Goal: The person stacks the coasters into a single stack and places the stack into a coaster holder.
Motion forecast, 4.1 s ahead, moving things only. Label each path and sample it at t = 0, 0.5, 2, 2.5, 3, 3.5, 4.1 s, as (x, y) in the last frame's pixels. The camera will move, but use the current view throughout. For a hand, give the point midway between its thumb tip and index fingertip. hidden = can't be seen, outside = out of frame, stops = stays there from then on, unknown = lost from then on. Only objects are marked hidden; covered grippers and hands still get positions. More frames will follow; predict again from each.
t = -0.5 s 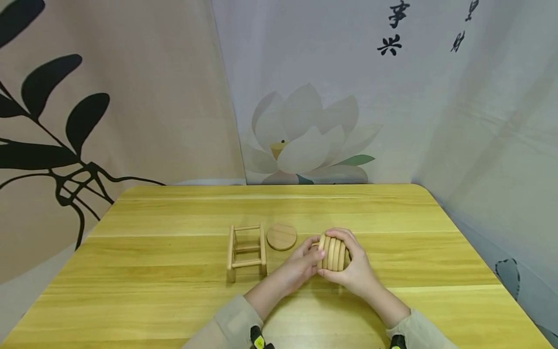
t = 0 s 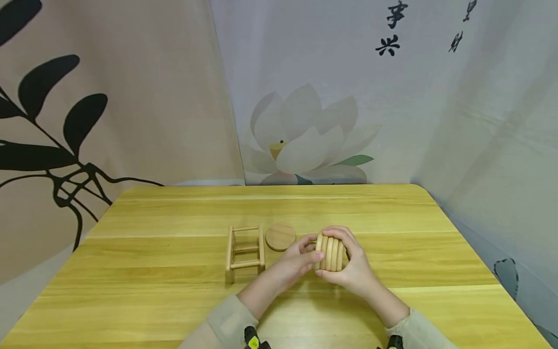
stack of round wooden coasters: (330, 253) (320, 251) (278, 235) (264, 229) (253, 227) (249, 232) (245, 234)
left hand: (320, 246) (310, 245) (269, 230) (255, 225) (245, 224) (239, 227) (237, 228)
right hand: (314, 252) (303, 252) (261, 236) (248, 231) (238, 229) (234, 233) (230, 234)

